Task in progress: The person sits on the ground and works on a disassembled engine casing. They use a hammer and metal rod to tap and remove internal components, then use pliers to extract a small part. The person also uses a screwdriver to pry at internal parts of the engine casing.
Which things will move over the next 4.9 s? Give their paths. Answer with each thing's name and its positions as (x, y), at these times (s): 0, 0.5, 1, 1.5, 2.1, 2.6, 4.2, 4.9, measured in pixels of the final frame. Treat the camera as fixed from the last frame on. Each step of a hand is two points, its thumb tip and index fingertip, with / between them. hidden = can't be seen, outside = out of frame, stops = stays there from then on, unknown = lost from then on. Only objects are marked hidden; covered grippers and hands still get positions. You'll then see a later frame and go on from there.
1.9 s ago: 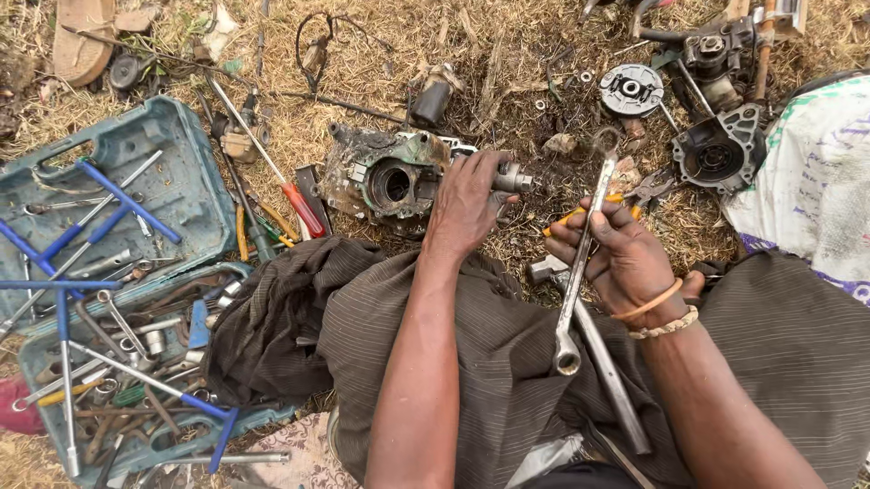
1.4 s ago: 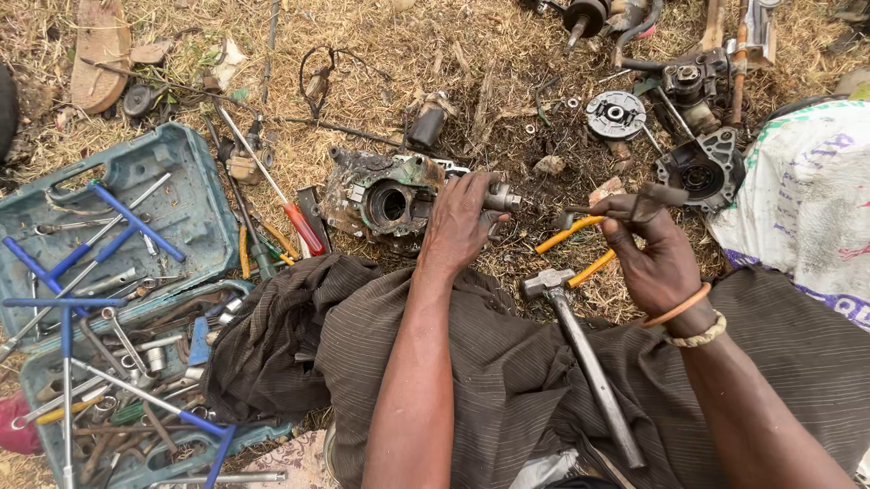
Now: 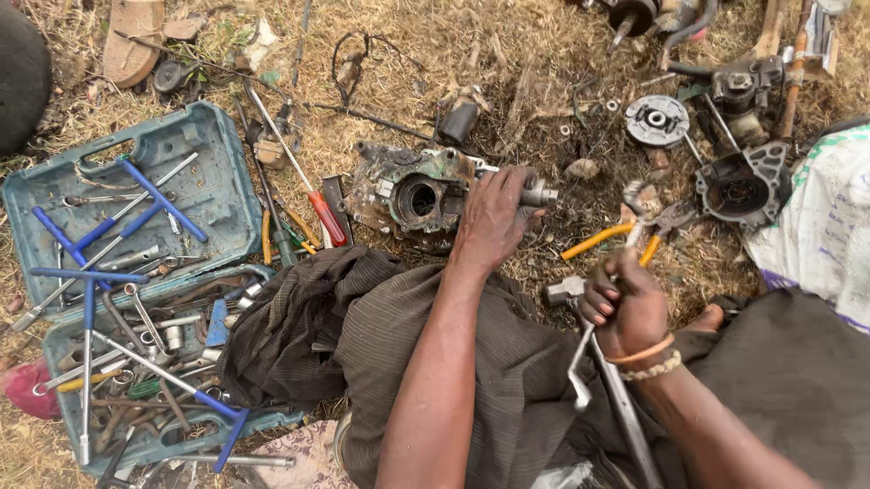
long offset ring spanner: (608, 292) (684, 115) (639, 114) (614, 99) (650, 250) (633, 210) (588, 193) (801, 162)
dirty engine casing half with studs: (415, 193) (415, 194) (414, 197) (418, 195) (413, 181) (400, 194) (412, 208) (599, 180)
stud extractor socket: (536, 196) (539, 196) (544, 200) (546, 194) (541, 211) (526, 140) (508, 167) (652, 139)
left hand: (516, 209)/(527, 171) (534, 206)/(535, 170) (544, 213)/(537, 172) (550, 211)/(545, 168) (534, 222)/(538, 191) (534, 142)/(518, 115) (430, 155)/(432, 158) (593, 114)/(601, 111)
right hand: (642, 239)/(620, 263) (780, 44)/(694, 79) outside/(624, 29) outside/(628, 28) (681, 233)/(606, 247) (634, 195)/(609, 214) (587, 215)/(594, 228) (855, 194)/(845, 197)

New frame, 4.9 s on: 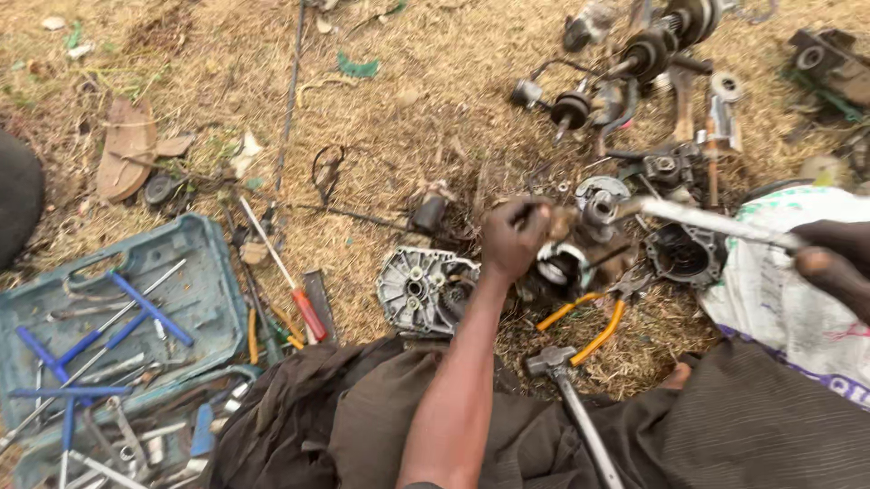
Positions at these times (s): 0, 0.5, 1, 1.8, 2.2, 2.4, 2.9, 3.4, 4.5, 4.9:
long offset ring spanner: (727, 225) (756, 189) (835, 187) (811, 186) (792, 332) (810, 238) (772, 273) outside (735, 326) (735, 326)
dirty engine casing half with studs: (560, 251) (581, 247) (615, 273) (607, 271) (591, 247) (599, 275) (602, 264) (608, 269) (604, 268) (602, 265)
stud extractor socket: (601, 211) (631, 203) (741, 288) (711, 277) (652, 215) (689, 273) (670, 253) hidden (633, 270) (630, 267)
long metal stud: hidden hidden (682, 289) (652, 279) hidden hidden hidden hidden hidden hidden
left hand: (545, 196)/(553, 192) (558, 218)/(561, 205) (634, 258)/(633, 234) (614, 251)/(626, 235) (579, 215)/(591, 204) (596, 244)/(610, 234) (579, 233)/(594, 222) (605, 241)/(619, 229) stops
right hand: (775, 252)/(770, 253) (777, 187)/(792, 173) (847, 120)/(832, 99) (821, 147)/(794, 149) (771, 331)/(789, 291) (818, 190)/(803, 179) (853, 265)/(791, 251) (809, 268)/(796, 270) (692, 269)/(721, 276) (693, 265)/(727, 275)

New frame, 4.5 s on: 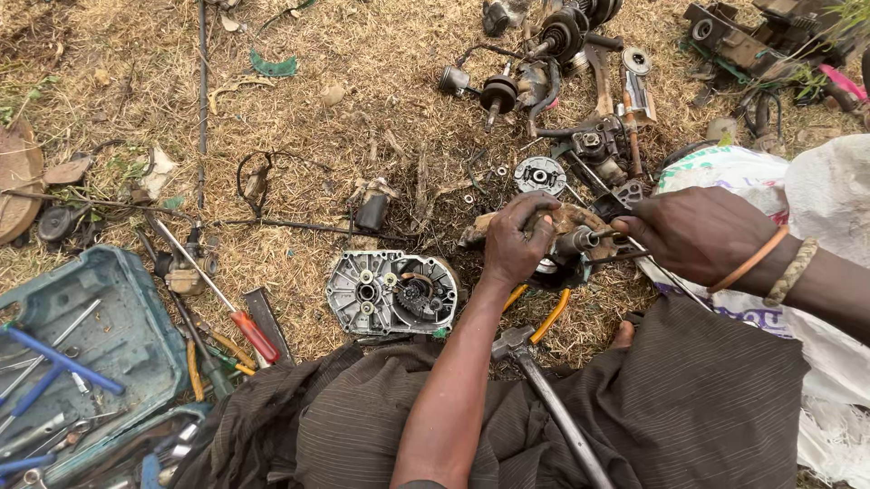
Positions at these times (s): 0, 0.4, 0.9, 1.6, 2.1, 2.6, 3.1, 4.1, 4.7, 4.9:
left hand: (544, 220)/(555, 205) (542, 218)/(553, 203) (546, 217)/(556, 205) (547, 215)/(556, 203) (543, 214)/(553, 202) (540, 210)/(549, 199) (558, 212)/(561, 194) (517, 215)/(527, 204) (528, 220)/(536, 208) (520, 217)/(529, 202)
right hand: (627, 231)/(653, 235) (628, 228)/(657, 233) (620, 226)/(639, 216) (627, 222)/(647, 221) (623, 232)/(640, 211) (651, 251)/(625, 227) (683, 303)/(684, 292) (581, 293)/(582, 291) (539, 325)/(542, 319) (535, 349)/(530, 340)

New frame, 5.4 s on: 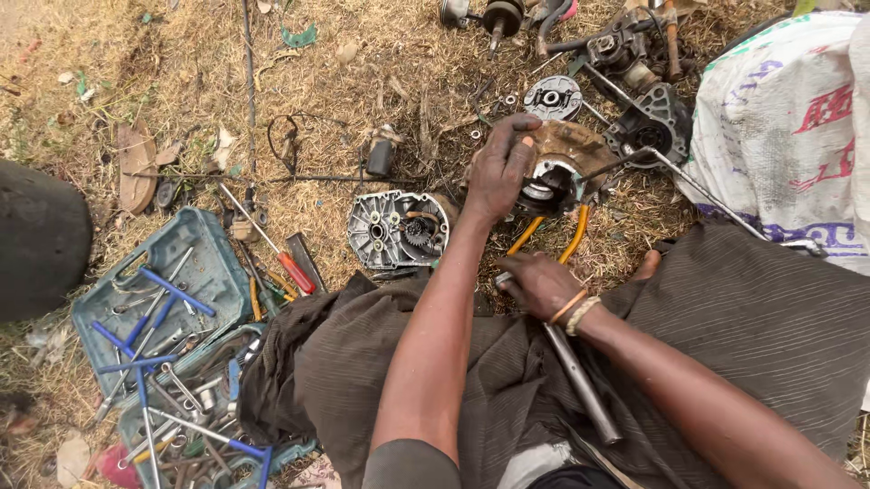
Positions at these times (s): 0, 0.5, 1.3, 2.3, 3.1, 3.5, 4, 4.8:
dirty engine casing half with studs: (551, 166) (531, 171) (490, 166) (488, 159) (494, 167) (493, 165) (492, 165) (485, 162)
stud extractor socket: hidden hidden (603, 279) (633, 198) (659, 163) (618, 110) (608, 118) (624, 116)
left hand: (530, 135)/(538, 115) (509, 158)/(514, 142) (487, 147)/(497, 134) (499, 138)/(506, 124) (504, 143)/(516, 124) (511, 141)/(521, 119) stops
right hand: (488, 278)/(485, 253) (473, 280)/(465, 230) (581, 295)/(583, 263) (659, 165)/(624, 183) (678, 146)/(667, 126) (599, 109)/(609, 82) (601, 142)/(589, 112) (621, 146)/(616, 106)

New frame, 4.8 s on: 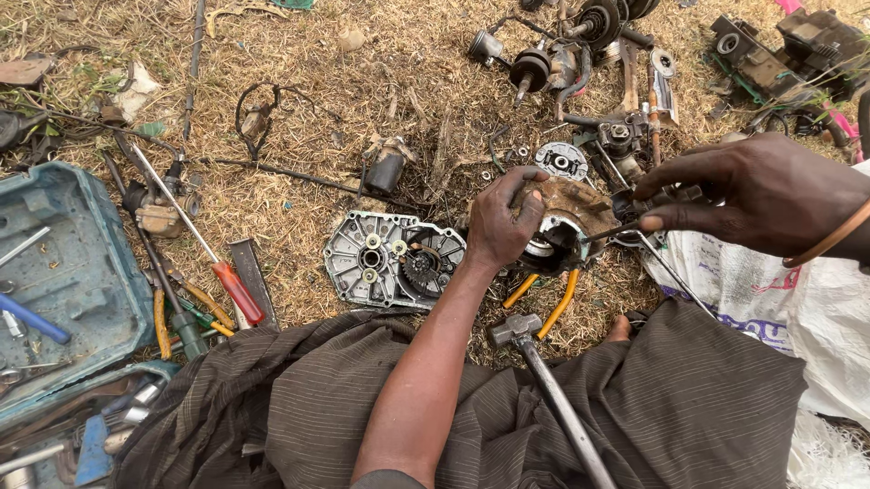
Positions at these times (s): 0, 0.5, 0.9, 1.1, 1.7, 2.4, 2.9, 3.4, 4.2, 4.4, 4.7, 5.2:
long offset ring spanner: (676, 278) (676, 278) (676, 278) (676, 278) (676, 278) (673, 275) (671, 273) (707, 215) (615, 169) (578, 157) (559, 147) (564, 140)
dirty engine casing half with studs: (555, 221) (552, 213) (443, 175) (364, 247) stops
stud extractor socket: (652, 206) (641, 207) (631, 200) (528, 249) (496, 256) (480, 264) (469, 261) (476, 256) (490, 253) (499, 255) stops
left hand: (533, 195)/(542, 176) (529, 184)/(539, 165) (452, 147)/(461, 131) (430, 192)/(433, 193) (488, 284)/(487, 235) (467, 281)/(469, 250) (466, 280)/(468, 244) (475, 276)/(473, 240) (492, 274)/(490, 236) (492, 274)/(491, 236) (495, 274)/(498, 236) (480, 257)/(474, 213)
right hand: (653, 233)/(639, 195) (679, 222)/(642, 190) (634, 232)/(628, 194) (522, 257)/(520, 234) (500, 274)/(499, 245) (618, 230)/(626, 217) (654, 268)/(657, 265) (685, 213)/(679, 209) (629, 123)/(601, 137) (576, 107)/(552, 120) (554, 99)/(536, 115) (572, 97)/(546, 132)

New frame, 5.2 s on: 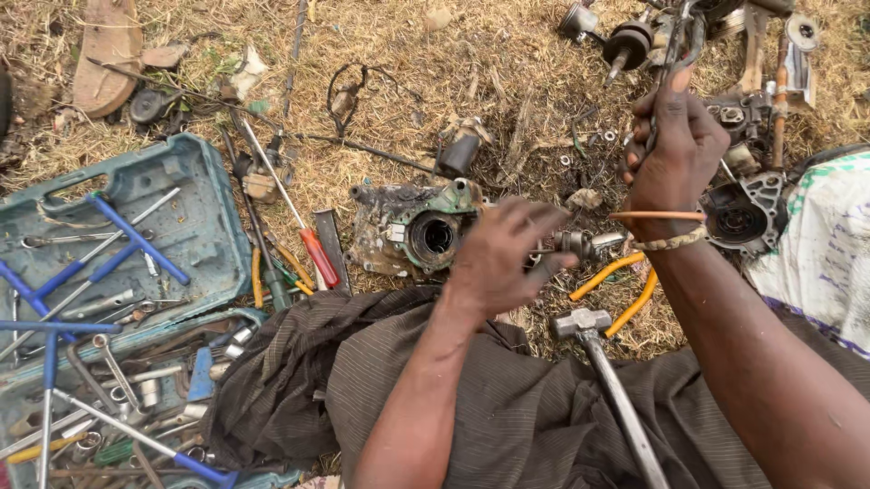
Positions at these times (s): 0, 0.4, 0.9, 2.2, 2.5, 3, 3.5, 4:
long offset ring spanner: (658, 122) (687, 110) (648, 325) (690, 236) stops
stud extractor socket: (574, 244) (571, 235) (560, 238) (567, 256) (573, 241) (567, 262) (568, 258) (567, 248)
left hand: (550, 247)/(548, 201) (473, 178)/(474, 160) (464, 177)/(462, 148) (476, 189)/(475, 173) stops
right hand: (676, 74)/(640, 114) (646, 139)/(640, 170) (656, 361)/(637, 315) (574, 227)/(559, 278) (555, 259)/(557, 246) (556, 263)/(551, 268) (555, 244)/(548, 233) (560, 243)/(547, 233)

